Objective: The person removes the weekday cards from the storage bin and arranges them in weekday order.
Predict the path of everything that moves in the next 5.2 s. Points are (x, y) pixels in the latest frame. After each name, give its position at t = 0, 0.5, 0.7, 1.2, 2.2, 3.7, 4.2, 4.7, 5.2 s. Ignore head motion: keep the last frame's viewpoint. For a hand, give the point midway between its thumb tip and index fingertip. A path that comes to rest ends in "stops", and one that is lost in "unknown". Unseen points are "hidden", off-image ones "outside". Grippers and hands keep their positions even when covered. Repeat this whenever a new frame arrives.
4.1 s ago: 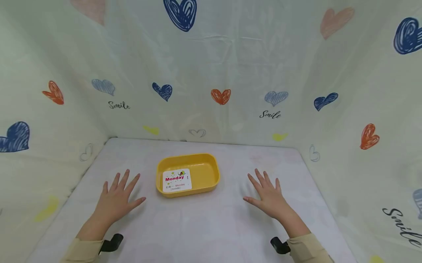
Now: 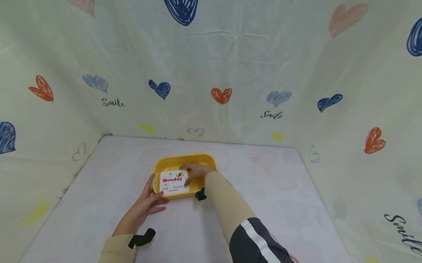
white Monday card: (174, 182) (175, 183) (175, 182) (176, 182) (185, 176) (223, 171) (233, 170) (235, 167) (233, 166)
right hand: (178, 179) (179, 179) (180, 180) (182, 177) (191, 168) (231, 161) (239, 164) (237, 164) (235, 165)

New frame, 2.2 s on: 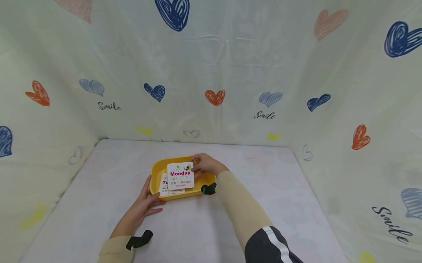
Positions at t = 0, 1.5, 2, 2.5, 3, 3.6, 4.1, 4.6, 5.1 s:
white Monday card: (181, 176) (218, 170) (228, 169) (229, 166) (228, 165) stops
right hand: (187, 168) (226, 160) (234, 163) stops

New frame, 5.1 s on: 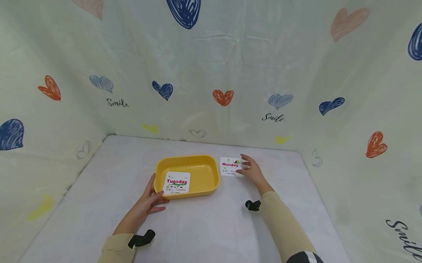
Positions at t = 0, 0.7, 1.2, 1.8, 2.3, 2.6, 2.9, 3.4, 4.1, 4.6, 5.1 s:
white Tuesday card: (176, 183) (176, 183) (176, 183) (176, 183) (176, 183) (176, 183) (176, 183) (177, 183) (179, 181) (181, 180) (186, 178)
right hand: (237, 164) (212, 163) (193, 166) (183, 173) (183, 178) (182, 179) (181, 180) (182, 181) (185, 176) (188, 174) (192, 170)

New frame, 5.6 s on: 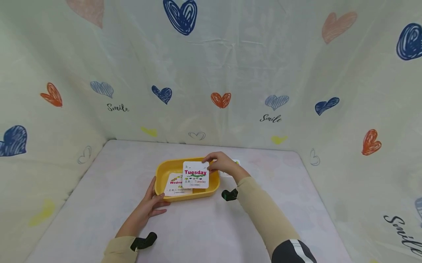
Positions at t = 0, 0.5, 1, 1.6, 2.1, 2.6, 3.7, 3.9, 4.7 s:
white Tuesday card: (196, 175) (208, 172) (223, 172) (232, 171) (240, 175) (248, 175) (256, 168) stops
right hand: (202, 167) (215, 163) (229, 162) (242, 164) (247, 168) (251, 171) (259, 166) stops

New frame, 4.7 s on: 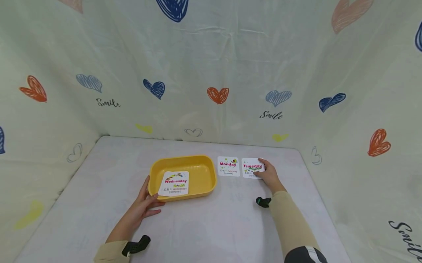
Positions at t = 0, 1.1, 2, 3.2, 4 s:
right hand: (256, 166) (257, 167) (255, 165) (203, 168) (183, 176)

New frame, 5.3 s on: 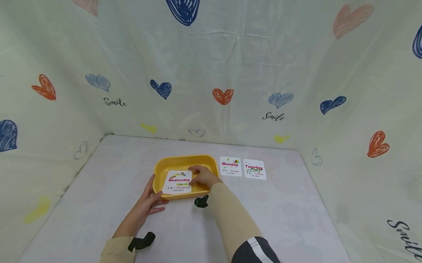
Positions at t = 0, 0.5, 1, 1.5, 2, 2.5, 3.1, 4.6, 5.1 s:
white Wednesday card: (177, 182) (178, 182) (179, 182) (179, 183) (182, 179) (186, 174) (198, 171) (246, 175) (258, 174)
right hand: (185, 178) (186, 179) (188, 178) (187, 178) (187, 170) (192, 163) (204, 161) (251, 172) (264, 174)

